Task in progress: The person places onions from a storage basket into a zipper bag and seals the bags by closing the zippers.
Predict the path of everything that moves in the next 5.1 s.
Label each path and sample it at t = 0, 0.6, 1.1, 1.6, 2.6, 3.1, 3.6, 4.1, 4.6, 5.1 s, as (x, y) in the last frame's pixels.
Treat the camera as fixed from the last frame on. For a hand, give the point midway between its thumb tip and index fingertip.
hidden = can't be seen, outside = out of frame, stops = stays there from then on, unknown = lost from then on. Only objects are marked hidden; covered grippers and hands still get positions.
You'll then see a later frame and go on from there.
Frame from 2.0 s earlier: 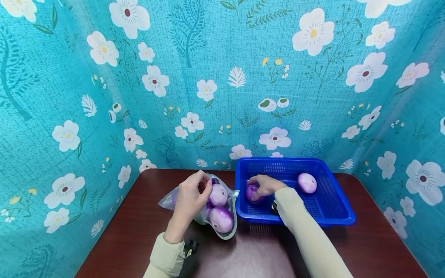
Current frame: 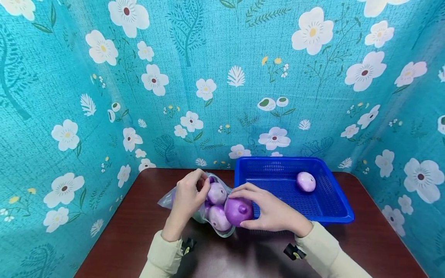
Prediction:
dark purple onion: (238, 210) (224, 212) (220, 207) (218, 204) stops
right hand: (237, 212) (223, 212) (216, 206) (215, 205) (214, 205) (220, 204) (245, 186) (282, 173) (294, 180) (299, 177)

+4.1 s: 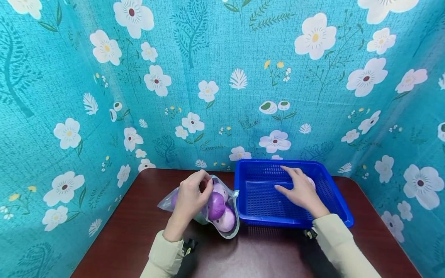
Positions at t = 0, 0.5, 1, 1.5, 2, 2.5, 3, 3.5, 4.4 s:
pale purple onion: (309, 183) (309, 183) (309, 183) (309, 183) (309, 183) (309, 183) (303, 185) (301, 186) (295, 176)
right hand: (283, 176) (294, 183) (299, 181) (301, 177) (305, 172) (301, 165) (303, 177) (301, 183) (293, 172)

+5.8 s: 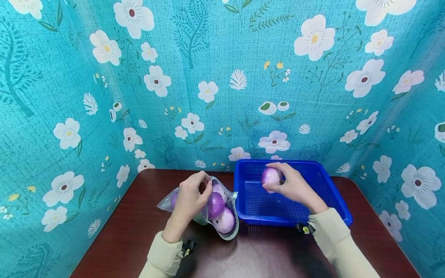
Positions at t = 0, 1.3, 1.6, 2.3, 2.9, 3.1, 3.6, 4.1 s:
pale purple onion: (272, 179) (255, 190) (242, 198) (225, 203) (218, 201) (217, 201) (216, 201) (217, 189)
right hand: (269, 176) (253, 189) (240, 198) (222, 203) (215, 202) (215, 203) (214, 204) (220, 195)

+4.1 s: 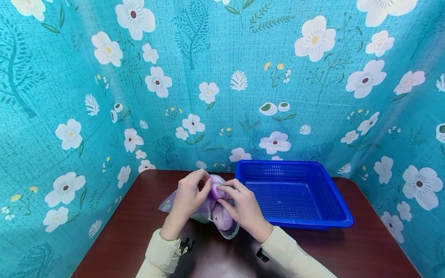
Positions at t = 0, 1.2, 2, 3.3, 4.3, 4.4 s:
left hand: (214, 181) (213, 181) (211, 185) (211, 228) (204, 219) (203, 218)
right hand: (221, 196) (239, 190) (235, 196) (238, 194) stops

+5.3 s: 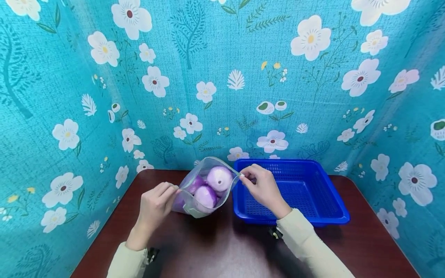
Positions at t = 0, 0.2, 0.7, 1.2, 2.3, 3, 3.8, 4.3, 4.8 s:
pale purple onion: (220, 179) (221, 176) (221, 172) (219, 174) (210, 177) (217, 179) (219, 178) (219, 182) (219, 182)
left hand: (183, 191) (179, 184) (169, 170) (163, 161) (171, 159) (170, 159) (172, 155) (221, 162) (235, 152)
right hand: (243, 177) (245, 174) (248, 165) (248, 159) stops

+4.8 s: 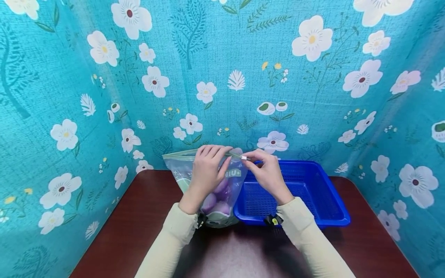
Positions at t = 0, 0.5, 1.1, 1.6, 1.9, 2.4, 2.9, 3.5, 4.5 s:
left hand: (235, 153) (232, 156) (244, 157) (244, 158) (237, 158) (231, 156) (220, 156) (207, 157) (194, 156)
right hand: (245, 159) (248, 159) (247, 161) (246, 161) (247, 161) (248, 161) (250, 161) (252, 161) (254, 161)

